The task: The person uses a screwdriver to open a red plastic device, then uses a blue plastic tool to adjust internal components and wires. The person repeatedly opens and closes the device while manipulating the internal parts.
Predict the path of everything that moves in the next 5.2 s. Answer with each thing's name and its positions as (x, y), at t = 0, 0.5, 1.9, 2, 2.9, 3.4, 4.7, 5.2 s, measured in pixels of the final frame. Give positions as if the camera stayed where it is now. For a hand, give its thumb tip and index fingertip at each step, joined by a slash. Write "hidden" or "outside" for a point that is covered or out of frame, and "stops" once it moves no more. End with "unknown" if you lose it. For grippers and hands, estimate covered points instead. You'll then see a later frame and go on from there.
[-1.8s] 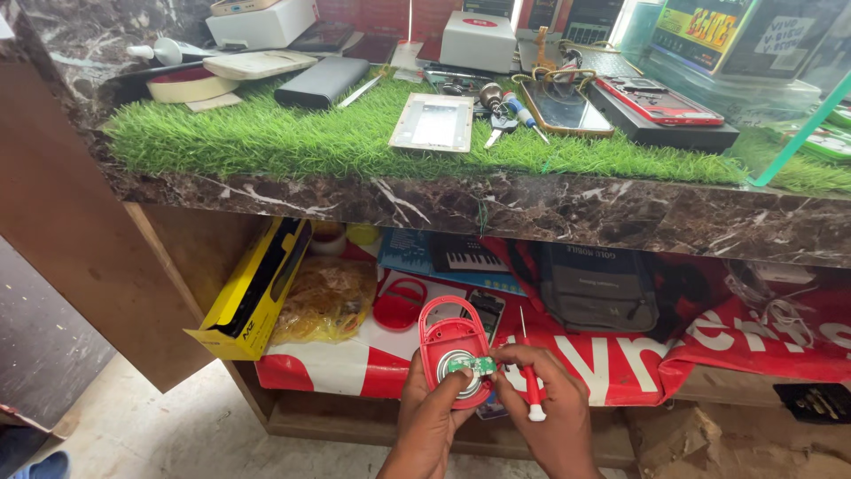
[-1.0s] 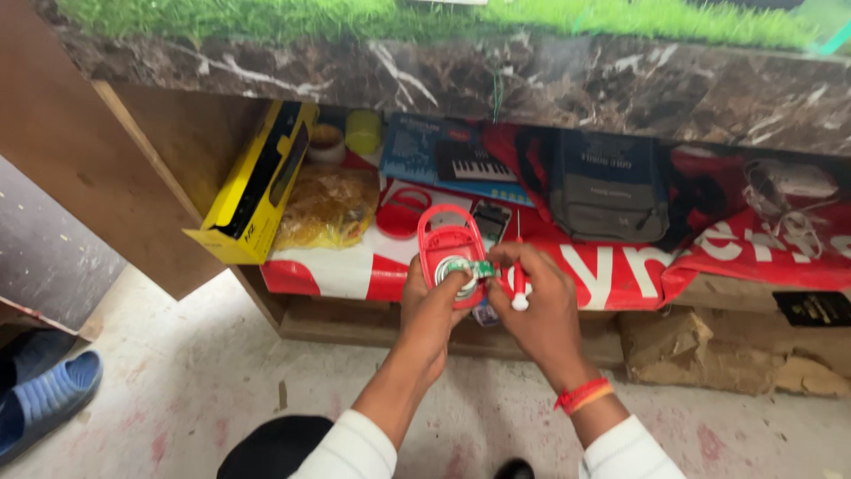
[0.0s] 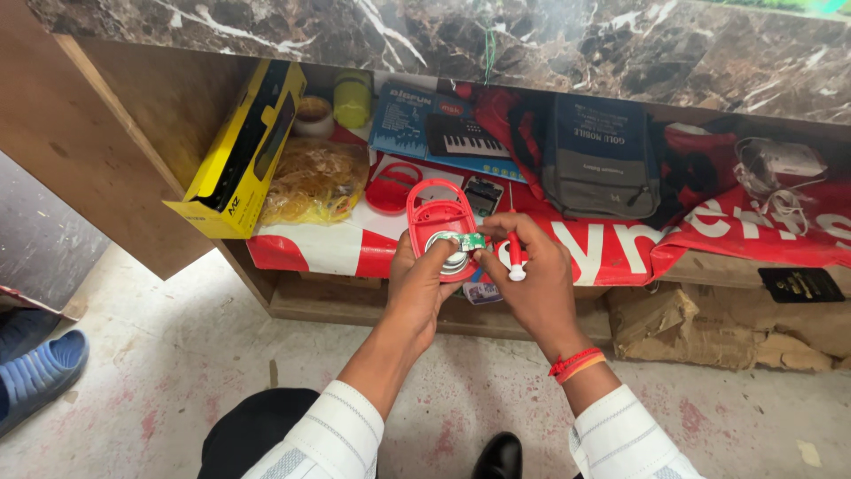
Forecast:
red plastic speaker with wired circuit board: (443, 232) (448, 228) (460, 248) (462, 252) (480, 183) (476, 183) (515, 179) (531, 182)
red screwdriver with white cap: (515, 247) (523, 239) (554, 269) (560, 275) (579, 214) (585, 218) (581, 207) (594, 205)
left hand: (452, 239)/(444, 220) (457, 235)/(450, 216) (438, 259)/(453, 246) (445, 264)/(456, 252) (470, 202)/(476, 186) (462, 204)/(469, 193) (478, 186)/(516, 193) (501, 210)/(512, 194)
right hand: (477, 253)/(491, 224) (481, 251)/(495, 215) (503, 282)/(517, 240) (508, 287)/(522, 244) (539, 232)/(543, 188) (550, 241)/(549, 194) (529, 216)/(550, 174) (567, 200)/(567, 174)

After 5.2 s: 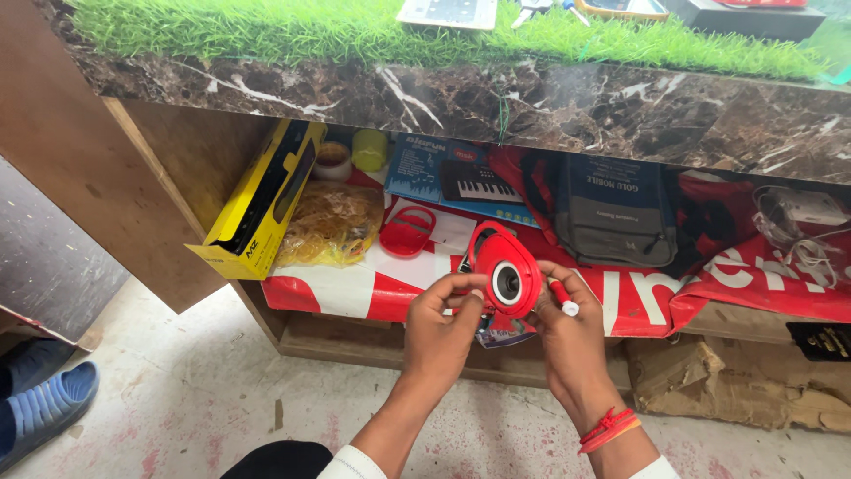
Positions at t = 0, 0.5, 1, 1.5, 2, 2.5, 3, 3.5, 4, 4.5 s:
red plastic speaker with wired circuit board: (504, 270) (500, 276) (486, 283) (483, 284) stops
red screwdriver with white cap: (557, 290) (557, 297) (548, 299) stops
left hand: (479, 295)/(488, 281) (480, 290)/(422, 253) (492, 303)/(430, 253) stops
right hand: (535, 286)/(535, 262) (538, 301)/(526, 271) (528, 302)/(517, 276) (525, 300)/(517, 275) stops

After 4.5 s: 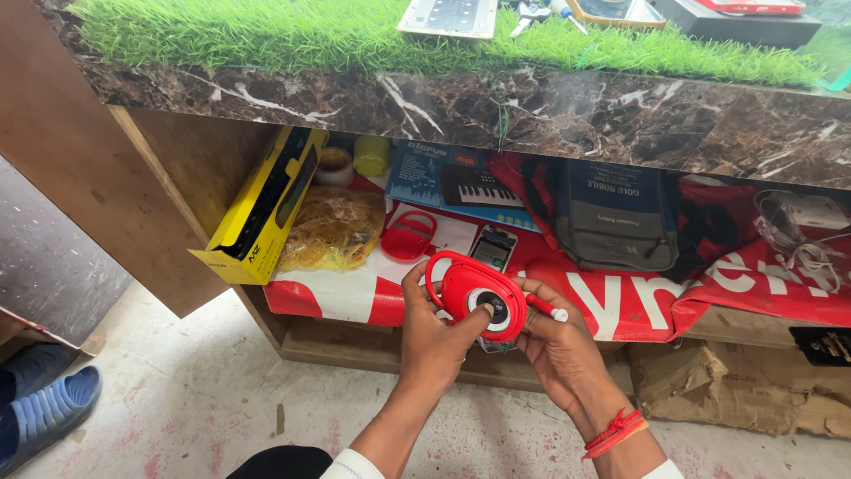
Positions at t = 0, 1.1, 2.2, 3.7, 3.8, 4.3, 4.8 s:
left hand: (487, 310)/(434, 261) (485, 313)/(429, 265) (469, 303)/(435, 270) (488, 312)/(430, 270) (486, 314)/(431, 269) (474, 311)/(438, 274) (470, 293)/(448, 274)

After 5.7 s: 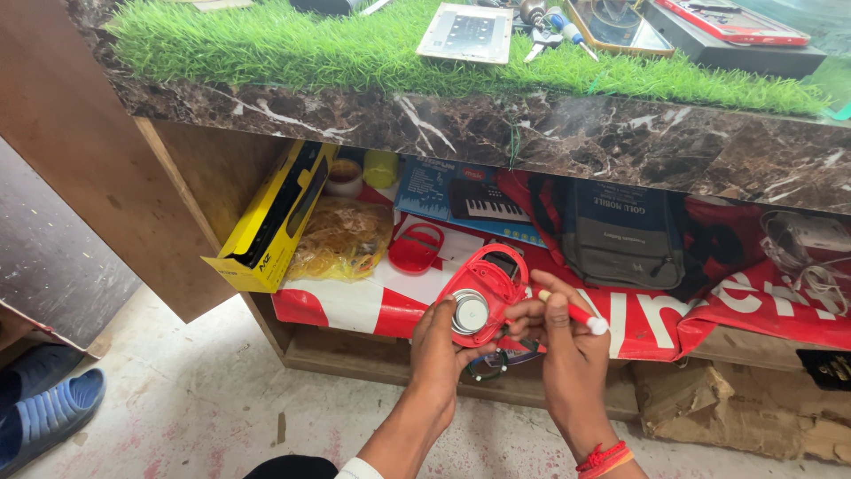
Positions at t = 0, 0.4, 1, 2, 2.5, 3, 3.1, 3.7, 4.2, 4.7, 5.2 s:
red plastic speaker with wired circuit board: (481, 295) (475, 298) (468, 294) (473, 298) (473, 305) (480, 310) (481, 312) (482, 315) (485, 317) (476, 304) (459, 296)
red screwdriver with white cap: (565, 307) (542, 319) (504, 334) (504, 336) (529, 312) (540, 307) (543, 307) (547, 305) (551, 305) (557, 307) (520, 326)
left hand: (446, 297)/(473, 301) (433, 286)/(467, 298) (447, 292)/(464, 296) (454, 295)/(468, 299) (460, 300)/(472, 304) (466, 304)/(478, 308) (467, 305)/(481, 310) (472, 310)/(485, 314) (474, 312)/(487, 317) (455, 297)/(469, 301) (446, 291)/(457, 297)
right hand: (555, 295)/(536, 276) (518, 312)/(516, 302) (488, 327)/(487, 303) (487, 327)/(491, 307) (514, 309)/(503, 300) (527, 304)/(513, 300) (531, 303)/(516, 302) (535, 304)/(516, 306) (540, 303)/(523, 304) (540, 304)/(526, 302) (497, 326)/(493, 305)

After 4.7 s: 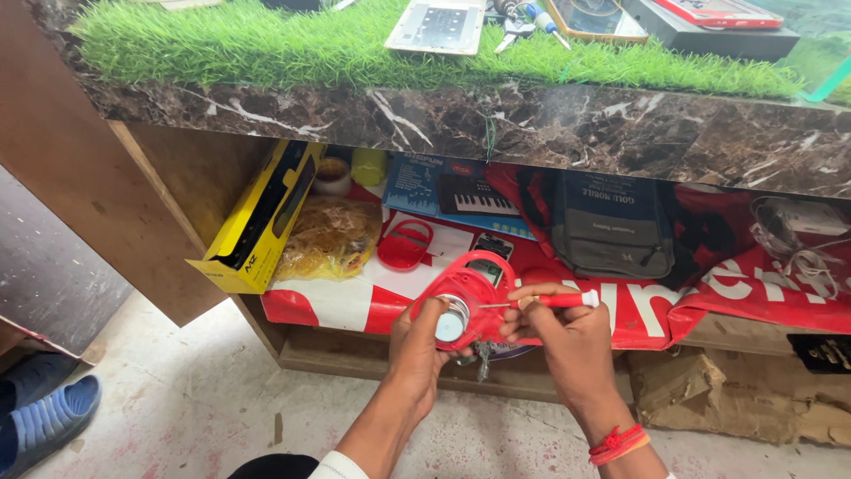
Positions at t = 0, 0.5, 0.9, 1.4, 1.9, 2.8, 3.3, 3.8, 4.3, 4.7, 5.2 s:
red plastic speaker with wired circuit board: (464, 301) (447, 293) (445, 293) (457, 297) (464, 302) (471, 299) (471, 297) (451, 292) (447, 290) (454, 297) (482, 301)
red screwdriver with white cap: (545, 302) (508, 322) (488, 332) (525, 303) (530, 303) (541, 302) (548, 307) (573, 307) (587, 299) (587, 295) (536, 318)
left hand: (442, 295)/(457, 298) (433, 289)/(445, 294) (432, 292)/(443, 294) (443, 296)/(455, 299) (449, 301)/(461, 301) (453, 304)/(465, 298) (450, 303)/(471, 296) (430, 296)/(461, 289) (426, 291)/(458, 293) (429, 286)/(459, 293) (459, 300)/(479, 301)
right hand: (528, 299)/(514, 297) (485, 322)/(481, 301) (472, 329)/(471, 306) (512, 299)/(498, 294) (517, 299)/(501, 298) (532, 297)/(515, 296) (535, 301)/(517, 296) (573, 305)/(549, 292) (591, 295)/(566, 283) (572, 278)/(556, 260) (478, 326)/(489, 293)

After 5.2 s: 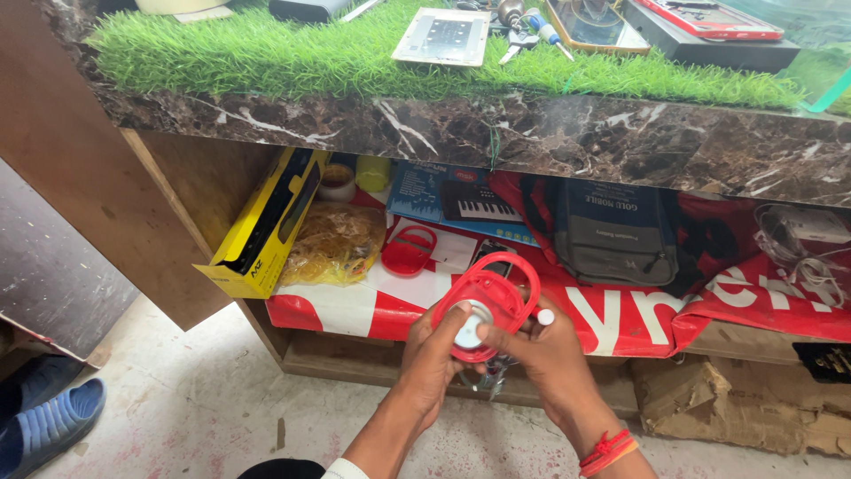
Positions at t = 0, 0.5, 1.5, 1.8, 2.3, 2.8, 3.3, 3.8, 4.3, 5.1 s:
red screwdriver with white cap: (540, 323) (546, 322) (535, 306) (533, 306) (539, 306) (539, 304) (533, 310) (538, 302) (534, 305) (531, 309)
left hand: (463, 304)/(482, 306) (486, 322)/(487, 296) (455, 297)/(467, 298) (460, 296)/(471, 298) (460, 299)/(467, 305) (450, 296)/(472, 307) (450, 300)/(472, 306) (452, 301)/(469, 311) (444, 299)/(465, 313) (443, 302)/(463, 314)
right hand: (482, 331)/(493, 298) (497, 325)/(507, 285) (504, 327)/(508, 281) (509, 324)/(509, 283) (516, 308)/(518, 287) (503, 315)/(512, 286) (500, 317)/(511, 287) (502, 314)/(511, 283) (500, 310)/(506, 287) (500, 312)/(507, 289)

